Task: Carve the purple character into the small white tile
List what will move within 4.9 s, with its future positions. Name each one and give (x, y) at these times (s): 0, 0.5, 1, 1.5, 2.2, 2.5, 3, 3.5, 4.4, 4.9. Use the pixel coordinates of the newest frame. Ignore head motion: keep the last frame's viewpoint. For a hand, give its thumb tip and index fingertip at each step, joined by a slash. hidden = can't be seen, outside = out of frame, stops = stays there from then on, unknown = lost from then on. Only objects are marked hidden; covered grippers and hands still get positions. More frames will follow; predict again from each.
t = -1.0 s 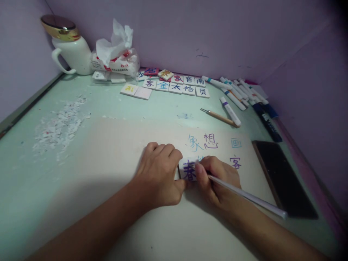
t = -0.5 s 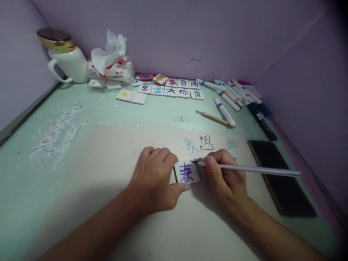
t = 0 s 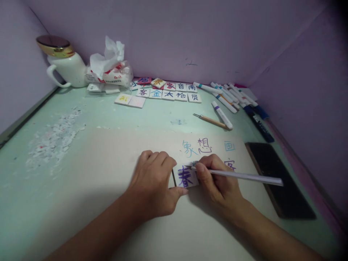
small white tile with purple 春 character: (185, 176) (185, 177) (185, 177) (184, 177) (185, 176) (185, 175) (187, 192) (189, 201) stops
silver carving knife: (237, 175) (232, 180) (234, 189) (233, 199) (230, 155) (234, 155) (243, 185) (247, 194) (247, 201) (248, 203)
left hand: (182, 187)/(175, 171) (182, 186)/(175, 172) (181, 185)/(175, 173) (176, 183)/(175, 173) (181, 184)/(177, 169) (181, 184)/(177, 169) (183, 202)/(179, 187) (183, 210)/(184, 184) (181, 210)/(184, 193) (183, 210)/(184, 194)
right hand: (199, 166)/(200, 175) (196, 168)/(199, 178) (195, 171)/(197, 182) (193, 175)/(196, 185) (208, 150)/(209, 162) (212, 150)/(211, 161) (220, 178)/(221, 194) (216, 189)/(217, 199) (213, 196)/(209, 203) (213, 197)/(209, 206)

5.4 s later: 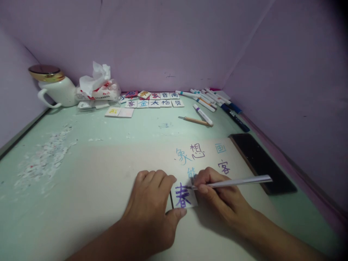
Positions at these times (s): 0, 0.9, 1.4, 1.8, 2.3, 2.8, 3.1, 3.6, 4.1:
silver carving knife: (228, 183) (228, 187) (228, 188) (226, 184) (225, 179) (229, 173) (228, 173) (226, 177) (227, 178)
right hand: (199, 184)/(199, 194) (198, 187)/(200, 197) (199, 187)/(202, 198) (199, 185)/(202, 195) (200, 181)/(203, 191) (204, 177)/(209, 188) (203, 176)/(204, 187) (199, 179)/(201, 190) (197, 179)/(202, 191)

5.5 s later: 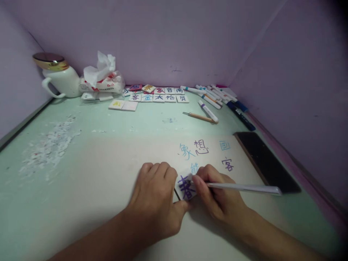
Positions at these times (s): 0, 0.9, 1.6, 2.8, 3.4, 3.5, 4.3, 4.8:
silver carving knife: (233, 186) (235, 191) (235, 173) (231, 174) (227, 173) stops
left hand: (182, 196)/(176, 188) (180, 194)/(176, 187) (177, 193)/(182, 175) (178, 193)/(183, 176) (176, 191)/(181, 174) stops
right hand: (194, 179)/(200, 190) (195, 183)/(201, 194) (206, 173)/(204, 181) (202, 177)/(204, 186) (200, 177)/(205, 184) (200, 178)/(205, 185) (200, 178)/(209, 185) (201, 178)/(209, 184)

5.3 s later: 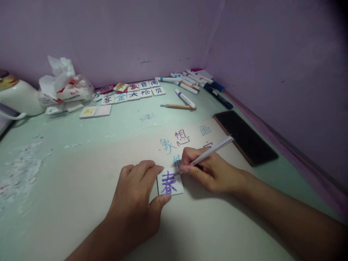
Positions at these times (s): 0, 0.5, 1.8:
silver carving knife: (203, 157) (204, 156) (212, 164)
right hand: (181, 168)/(193, 172) (183, 168)/(193, 172) (181, 168)/(184, 178)

